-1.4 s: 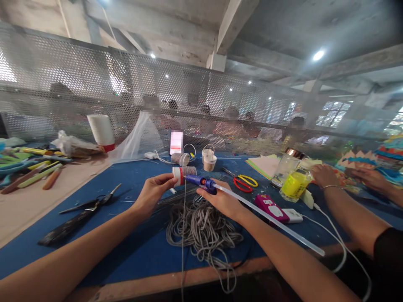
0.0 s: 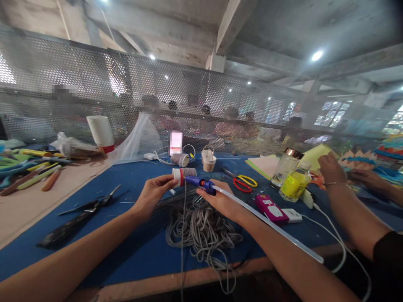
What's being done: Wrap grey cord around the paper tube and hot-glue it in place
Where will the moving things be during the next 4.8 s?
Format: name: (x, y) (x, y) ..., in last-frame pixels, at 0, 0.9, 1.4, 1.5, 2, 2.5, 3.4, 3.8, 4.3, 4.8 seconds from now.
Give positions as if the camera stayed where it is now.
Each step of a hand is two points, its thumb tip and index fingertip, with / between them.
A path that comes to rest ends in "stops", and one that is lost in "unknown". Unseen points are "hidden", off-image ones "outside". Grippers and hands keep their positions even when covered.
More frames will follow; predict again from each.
blue hot glue gun: (205, 185) (206, 183) (206, 182) (206, 182) (207, 182) (206, 182) (232, 165) (239, 165) (233, 173) (230, 175)
right hand: (199, 190)/(205, 195) (201, 188)/(206, 193) (201, 187)/(208, 193) (201, 187)/(206, 193) (201, 187)/(207, 192) (201, 188)/(206, 193) (226, 168)/(227, 167) (238, 173)/(242, 167) (238, 179)/(239, 175) (233, 177)/(235, 172)

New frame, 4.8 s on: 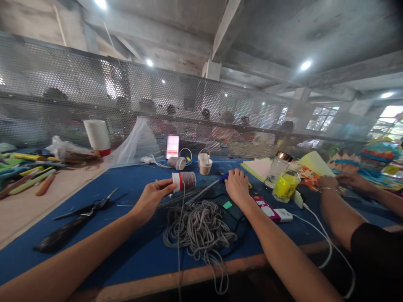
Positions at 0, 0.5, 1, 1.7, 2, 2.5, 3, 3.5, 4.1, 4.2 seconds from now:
cord-wrapped white and red paper tube: (184, 181) (181, 177) (183, 180) (187, 188) stops
left hand: (178, 184)/(181, 180) (176, 181)/(179, 176) (180, 185)/(182, 181) (183, 190)/(187, 189) (184, 192)/(187, 190) (186, 192)/(189, 191) (186, 193)/(189, 191) stops
right hand: (228, 180)/(230, 175) (178, 191)/(175, 191) (191, 184)/(191, 186) (193, 182)/(192, 182) (193, 182)/(193, 182) (193, 181)/(194, 182) (193, 181)/(194, 183) stops

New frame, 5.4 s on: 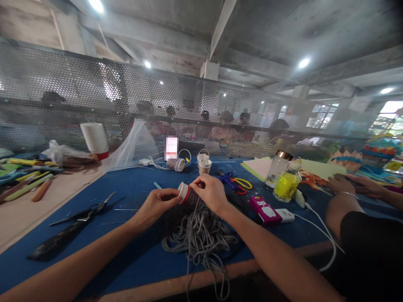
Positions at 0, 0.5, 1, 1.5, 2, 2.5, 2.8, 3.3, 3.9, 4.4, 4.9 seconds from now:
cord-wrapped white and red paper tube: (187, 195) (187, 195) (187, 195) (187, 194) (186, 190) (184, 188) (184, 188) (182, 187) stops
left hand: (184, 198)/(187, 198) (185, 199)/(187, 198) (184, 199)/(187, 198) (185, 198)/(188, 197) (180, 191)/(184, 189) (179, 190)/(182, 188) (178, 190)/(180, 188) (175, 187)/(176, 190) (176, 190)/(179, 190) stops
right hand: (192, 184)/(194, 187) (192, 185)/(194, 187) (192, 185)/(194, 187) (192, 184)/(193, 186) (197, 176)/(196, 177) (195, 179)/(194, 182) (193, 180)/(193, 180) (190, 183)/(192, 175) (191, 184)/(191, 174) (197, 177)/(197, 170) (226, 178)/(233, 176)

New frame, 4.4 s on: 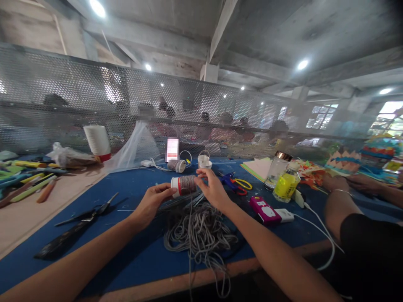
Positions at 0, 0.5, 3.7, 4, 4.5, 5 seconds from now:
cord-wrapped white and red paper tube: (183, 185) (183, 186) (191, 179) (195, 178) (186, 180) (182, 178)
blue hot glue gun: (227, 180) (226, 178) (230, 180) (228, 178) (227, 176) (234, 157)
left hand: (178, 189)/(181, 189) (178, 191)/(180, 189) (192, 179)/(193, 180) (191, 180)/(192, 179) (181, 183)/(183, 182) (176, 181)/(179, 180)
right hand: (198, 178)/(198, 171) (226, 179)/(233, 177) (177, 161)/(178, 164) (226, 183)/(232, 176) (228, 180)/(233, 178) (228, 161)/(227, 160)

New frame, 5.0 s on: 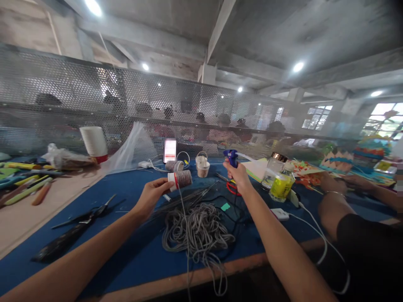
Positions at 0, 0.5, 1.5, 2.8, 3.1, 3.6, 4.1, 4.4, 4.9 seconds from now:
blue hot glue gun: (232, 159) (208, 175) (197, 189) stops
right hand: (226, 162)/(225, 161) (200, 183)/(198, 185) (194, 195)/(198, 198) (194, 197)/(199, 200) (194, 197)/(199, 199) (194, 196)/(200, 199) stops

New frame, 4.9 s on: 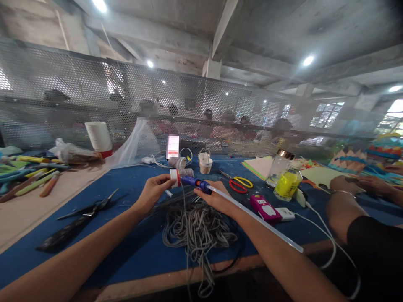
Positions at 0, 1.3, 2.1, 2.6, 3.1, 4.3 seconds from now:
blue hot glue gun: (199, 185) (199, 185) (202, 180) (229, 164) (237, 170) (234, 177)
right hand: (197, 190)/(202, 195) (196, 192)/(201, 196) (197, 187)/(198, 188) (225, 168)/(226, 167) (236, 177)/(237, 171) (186, 199)/(183, 196)

